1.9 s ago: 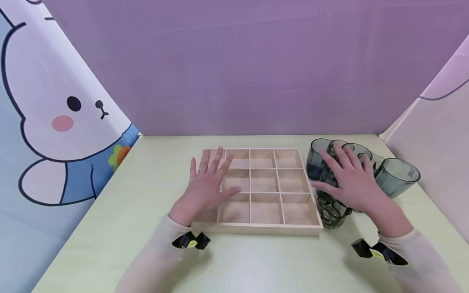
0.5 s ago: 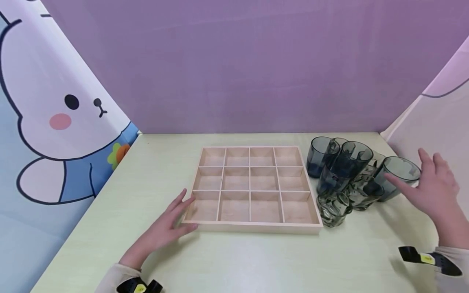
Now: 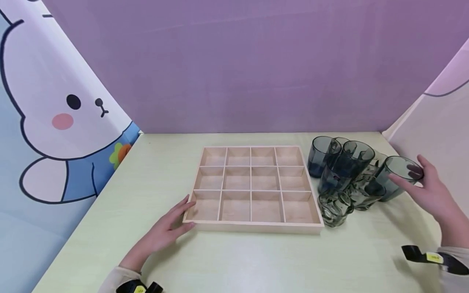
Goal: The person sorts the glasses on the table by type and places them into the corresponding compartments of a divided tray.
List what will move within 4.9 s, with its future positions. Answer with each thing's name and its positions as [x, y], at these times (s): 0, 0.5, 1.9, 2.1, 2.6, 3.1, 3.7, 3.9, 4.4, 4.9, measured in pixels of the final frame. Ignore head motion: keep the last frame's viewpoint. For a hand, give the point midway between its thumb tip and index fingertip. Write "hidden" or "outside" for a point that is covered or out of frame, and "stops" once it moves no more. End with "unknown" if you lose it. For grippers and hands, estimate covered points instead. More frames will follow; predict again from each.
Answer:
tall blue-gray glass: [395, 177] [396, 177] [410, 169] [411, 165] [401, 152] [379, 140] [342, 137] [329, 141] [300, 145] [273, 147]
right hand: [406, 165] [403, 167] [418, 158] [418, 152] [408, 138] [385, 129] [343, 125] [330, 127] [298, 133] [270, 135]

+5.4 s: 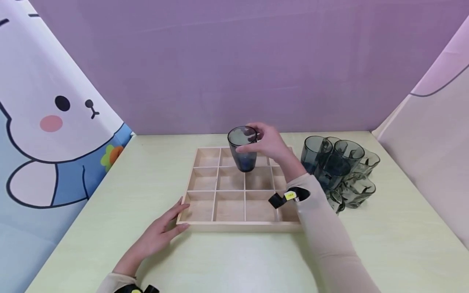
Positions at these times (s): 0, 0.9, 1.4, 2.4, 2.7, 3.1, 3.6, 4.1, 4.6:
tall blue-gray glass: [243, 148] [209, 144] [209, 144] [206, 150] stops
right hand: [239, 137] [205, 135] [204, 136] [202, 143] [202, 143] [202, 142] [216, 137] [226, 137] [239, 140]

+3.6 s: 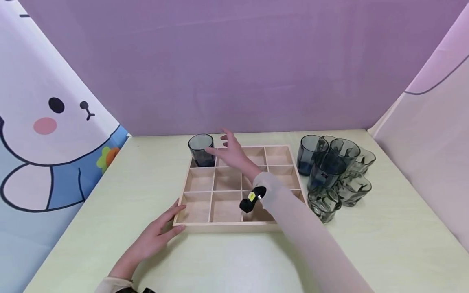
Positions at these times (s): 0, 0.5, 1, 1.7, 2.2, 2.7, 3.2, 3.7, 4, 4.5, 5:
tall blue-gray glass: [326, 174] [326, 174] [326, 174] [326, 174] [326, 174] [326, 174] [326, 174] [326, 173] [326, 172] [326, 167] [327, 162]
right hand: [213, 137] [222, 137] [235, 140] [257, 155] [292, 157] [331, 154] [333, 161] [330, 163] [330, 164] [329, 162] [329, 155]

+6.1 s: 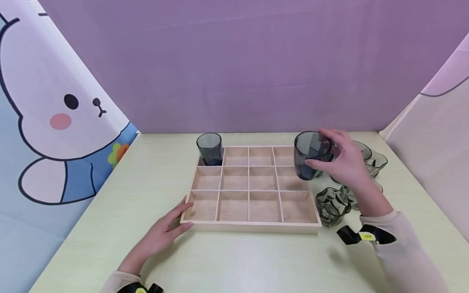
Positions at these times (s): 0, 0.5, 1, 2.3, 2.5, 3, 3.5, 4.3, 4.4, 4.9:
tall blue-gray glass: [311, 155] [294, 154] [277, 152] [241, 142] [238, 141] [235, 145] [236, 149] stops
right hand: [312, 145] [294, 145] [276, 142] [238, 132] [236, 131] [233, 136] [234, 141] [235, 142] [236, 141] [244, 140]

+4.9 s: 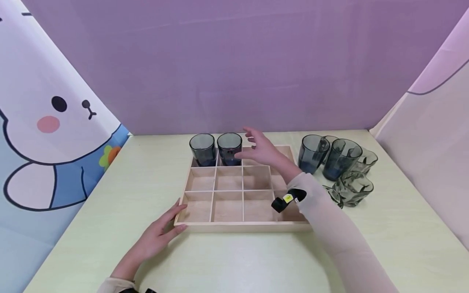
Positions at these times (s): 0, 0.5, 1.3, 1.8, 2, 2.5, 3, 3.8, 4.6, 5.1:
tall blue-gray glass: [341, 160] [341, 160] [341, 160] [341, 160] [341, 160] [341, 160] [341, 160] [335, 156] [339, 153] [342, 143]
right hand: [238, 140] [256, 139] [298, 126] [331, 122] [345, 123] [355, 134] [347, 145] [345, 149] [347, 146] [352, 138]

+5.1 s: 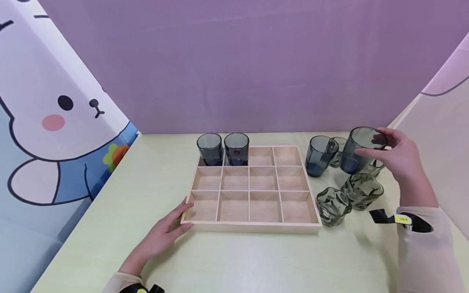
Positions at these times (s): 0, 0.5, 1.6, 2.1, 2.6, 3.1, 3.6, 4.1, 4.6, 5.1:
tall blue-gray glass: [361, 150] [372, 152] [345, 152] [318, 145] [304, 147] [291, 150] [280, 150] [272, 142] [267, 142] [265, 147]
right hand: [363, 140] [371, 138] [339, 141] [321, 141] [307, 142] [292, 145] [280, 142] [273, 135] [267, 135] [265, 143]

